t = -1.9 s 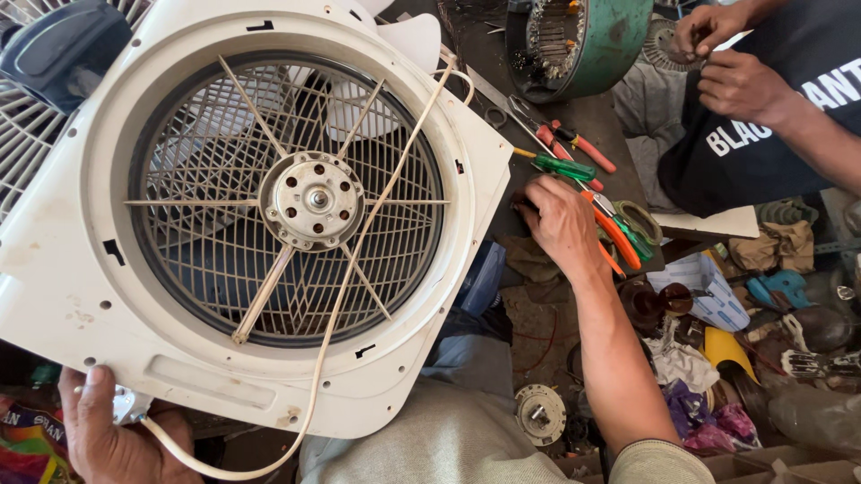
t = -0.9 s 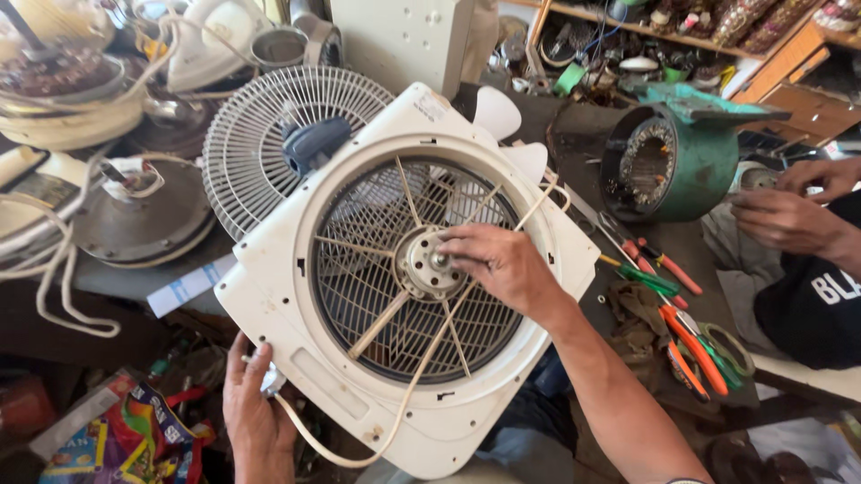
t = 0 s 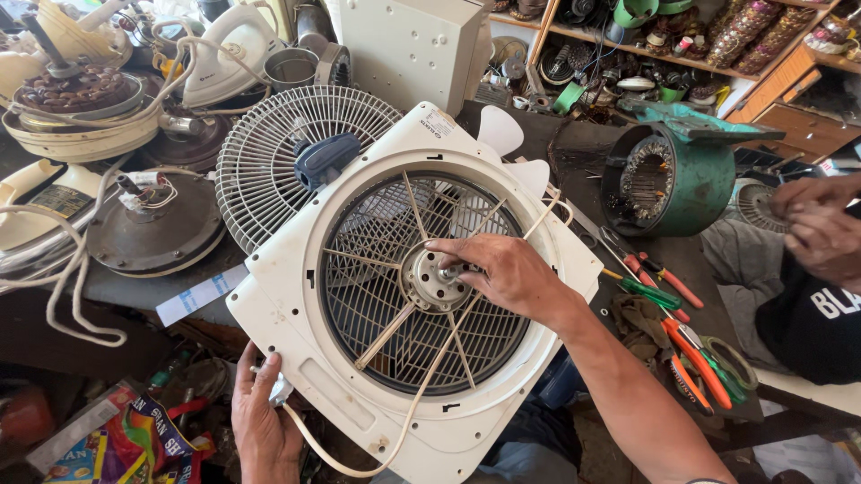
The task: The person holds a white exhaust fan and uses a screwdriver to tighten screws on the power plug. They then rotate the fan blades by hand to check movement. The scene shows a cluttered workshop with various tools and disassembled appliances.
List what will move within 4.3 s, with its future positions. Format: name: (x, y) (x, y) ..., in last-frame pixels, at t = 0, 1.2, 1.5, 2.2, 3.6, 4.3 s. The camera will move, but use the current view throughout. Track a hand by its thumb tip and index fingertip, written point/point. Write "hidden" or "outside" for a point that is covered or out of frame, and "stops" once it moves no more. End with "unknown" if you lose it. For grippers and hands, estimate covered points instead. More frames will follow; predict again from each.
right hand: (456, 285)/(427, 242) (610, 315)/(607, 304) (618, 281)/(613, 266) (444, 277)/(433, 244) (446, 281)/(439, 266) (447, 285)/(426, 241)

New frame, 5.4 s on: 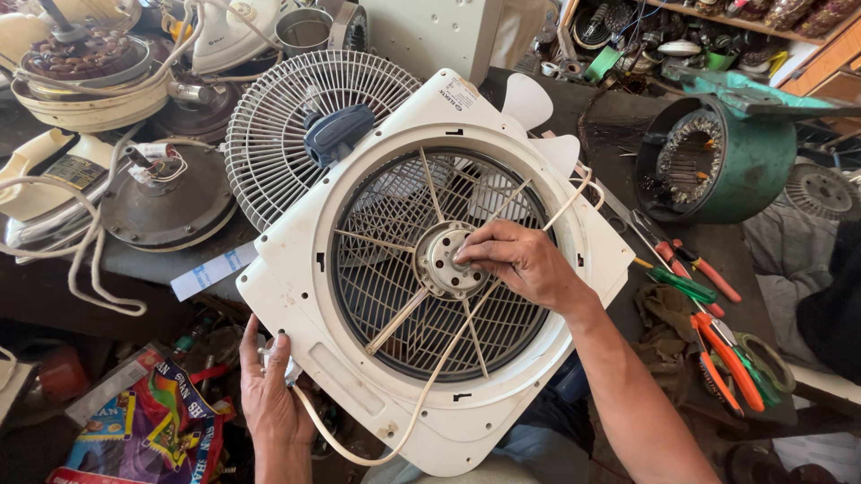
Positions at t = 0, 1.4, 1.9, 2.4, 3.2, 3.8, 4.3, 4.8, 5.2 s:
left hand: (282, 336)/(256, 316) (277, 337)/(256, 317) (277, 337)/(257, 317) (282, 334)/(264, 314) (414, 332)/(426, 302) (450, 316)/(457, 310) stops
right hand: (470, 271)/(456, 260) (451, 273)/(456, 257) (442, 275)/(468, 260) (465, 269)/(460, 252) (466, 265)/(466, 244) (471, 265)/(465, 255) (471, 268)/(466, 256) stops

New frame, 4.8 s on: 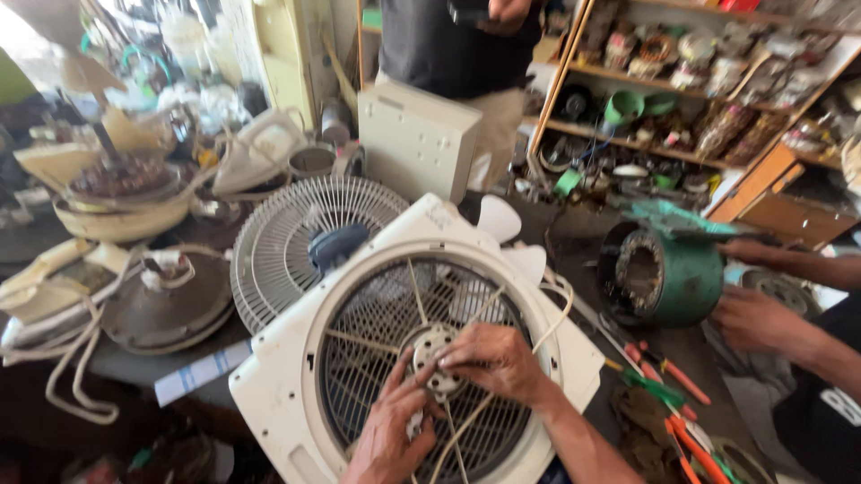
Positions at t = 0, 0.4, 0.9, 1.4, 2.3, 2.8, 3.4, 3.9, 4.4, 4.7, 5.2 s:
white square exhaust fan with power cord: (435, 358) (435, 358) (435, 356) (433, 357) (432, 356) (431, 356) (426, 353) (430, 355) (422, 366) (419, 371) (429, 370)
left hand: (425, 424)/(430, 417) (424, 424)/(430, 418) (421, 423)/(428, 417) (419, 423)/(426, 417) (417, 423)/(426, 416) (416, 424)/(425, 416) (412, 421)/(421, 413) (412, 424)/(419, 418) (398, 432)/(408, 422) (327, 481)/(320, 451) (290, 462)/(224, 451)
right hand: (446, 372)/(442, 362) (448, 374)/(448, 361) (449, 369)/(448, 359) (443, 371)/(446, 353) (440, 374)/(437, 352) (437, 372)/(432, 336) (428, 373)/(424, 321) (460, 356)/(456, 318) (483, 323)/(484, 300) (456, 393)/(450, 375) (453, 454)/(447, 422)

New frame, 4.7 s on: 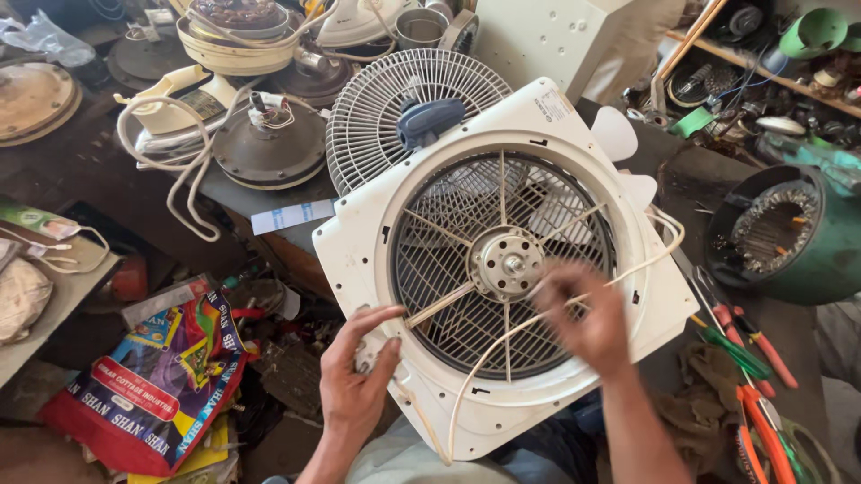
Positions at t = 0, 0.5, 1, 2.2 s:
white square exhaust fan with power cord: (507, 263) (506, 270) (526, 268) (394, 224)
left hand: (398, 338)/(396, 310) (360, 316)/(304, 290) (361, 315)/(367, 288) (205, 363)/(201, 317)
right hand: (540, 295)/(537, 276) (516, 351)/(517, 321) (613, 346)/(641, 321) (548, 294)/(569, 256)

